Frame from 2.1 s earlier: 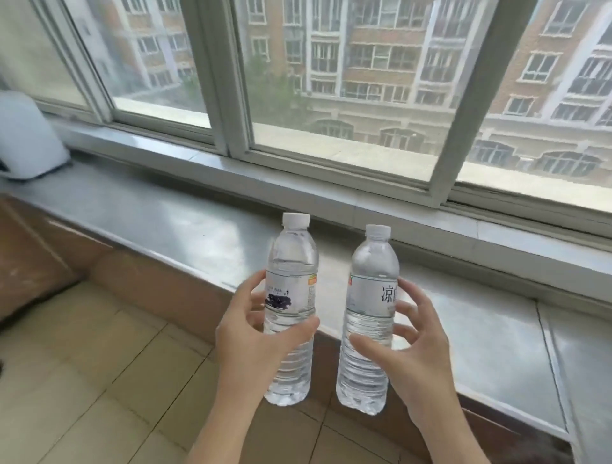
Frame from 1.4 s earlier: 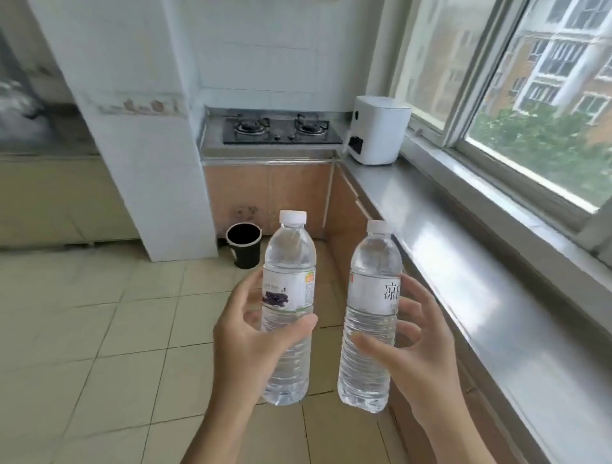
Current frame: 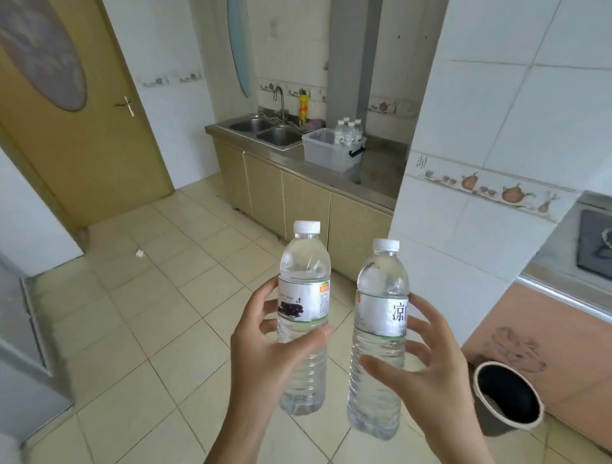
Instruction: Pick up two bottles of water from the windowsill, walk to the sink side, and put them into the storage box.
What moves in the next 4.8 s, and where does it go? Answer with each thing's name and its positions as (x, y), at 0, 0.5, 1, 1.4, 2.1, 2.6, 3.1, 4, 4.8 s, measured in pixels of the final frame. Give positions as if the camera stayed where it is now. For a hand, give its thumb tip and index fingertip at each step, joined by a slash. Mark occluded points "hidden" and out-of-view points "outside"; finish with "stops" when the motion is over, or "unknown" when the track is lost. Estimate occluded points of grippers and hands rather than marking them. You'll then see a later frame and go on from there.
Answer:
water bottle with black mark on label: (303, 319) (302, 185) (305, 141) (307, 115) (325, 106) (326, 108) (319, 119) (318, 110) (325, 126)
water bottle with white and orange label: (379, 339) (336, 169) (330, 129) (327, 106) (339, 89) (326, 97) (323, 126) (324, 117) (327, 112)
left hand: (331, 337)/(287, 283) (315, 197)/(292, 168) (315, 149)/(298, 131) (316, 122)/(304, 108) (331, 111)/(321, 98) (330, 113)/(324, 104) (323, 123)/(318, 115) (321, 114)/(318, 107) (327, 132)/(326, 122)
right hand: (361, 366)/(405, 296) (332, 212)/(350, 173) (328, 163)/(342, 138) (326, 137)/(339, 116) (335, 115)/(347, 97) (328, 110)/(330, 98) (327, 136)/(330, 136) (321, 132)/(337, 126) (328, 131)/(333, 122)

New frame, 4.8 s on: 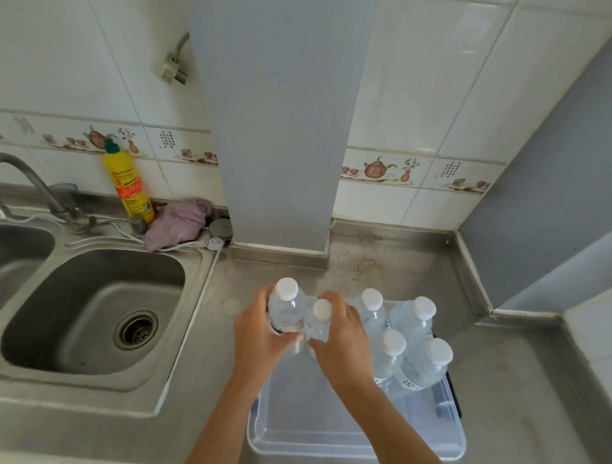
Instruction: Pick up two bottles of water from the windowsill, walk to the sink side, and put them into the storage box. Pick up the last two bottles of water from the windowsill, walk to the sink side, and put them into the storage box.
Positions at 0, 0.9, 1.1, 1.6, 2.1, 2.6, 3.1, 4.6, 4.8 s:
water bottle with white and orange label: (320, 327) (328, 340) (328, 340) (328, 340) hidden hidden hidden hidden hidden
left hand: (307, 335)/(281, 293) (314, 335)/(307, 286) (311, 340)/(303, 287) (457, 437)/(459, 384) unknown
right hand: (312, 339)/(319, 303) (328, 353)/(323, 292) (325, 349)/(324, 292) outside/(567, 458) unknown

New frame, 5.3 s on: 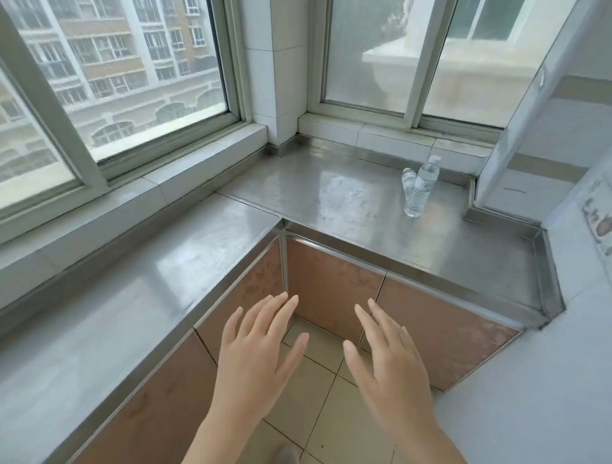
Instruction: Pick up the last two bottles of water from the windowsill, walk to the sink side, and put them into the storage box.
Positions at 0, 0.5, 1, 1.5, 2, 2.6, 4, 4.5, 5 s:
water bottle with green leaf label: (408, 185) (408, 185) (408, 185) (413, 182) (410, 180) (404, 158) outside hidden hidden
water bottle with white label: (422, 188) (422, 188) (422, 188) (423, 190) (432, 182) (441, 172) outside hidden hidden
left hand: (302, 336)/(294, 303) (365, 204)/(365, 192) (406, 170)/(407, 161) (427, 179)/(407, 177) (420, 179)/(406, 168) (412, 166)/(403, 137) outside unknown
right hand: (350, 343)/(355, 305) (393, 214)/(402, 205) (422, 196)/(434, 186) (414, 192)/(427, 182) (422, 185)/(433, 176) (425, 173)/(453, 159) unknown

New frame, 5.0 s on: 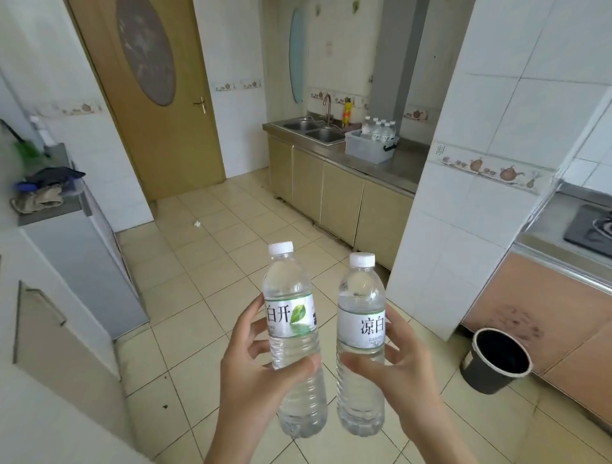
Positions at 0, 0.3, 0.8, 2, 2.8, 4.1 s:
water bottle with green leaf label: (294, 341) (322, 247) (342, 170) (352, 114) (362, 106) (361, 123)
water bottle with white label: (361, 344) (366, 248) (371, 177) (367, 119) (371, 101) (366, 115)
left hand: (317, 367)/(272, 300) (336, 270)/(306, 227) (350, 188)/(328, 162) (357, 126)/(346, 111) (365, 113)/(358, 103) (362, 133)/(363, 124)
right hand: (342, 365)/(367, 304) (354, 273)/(370, 235) (363, 197)/(371, 179) (363, 133)/(369, 122) (366, 115)/(376, 104) (364, 126)/(370, 118)

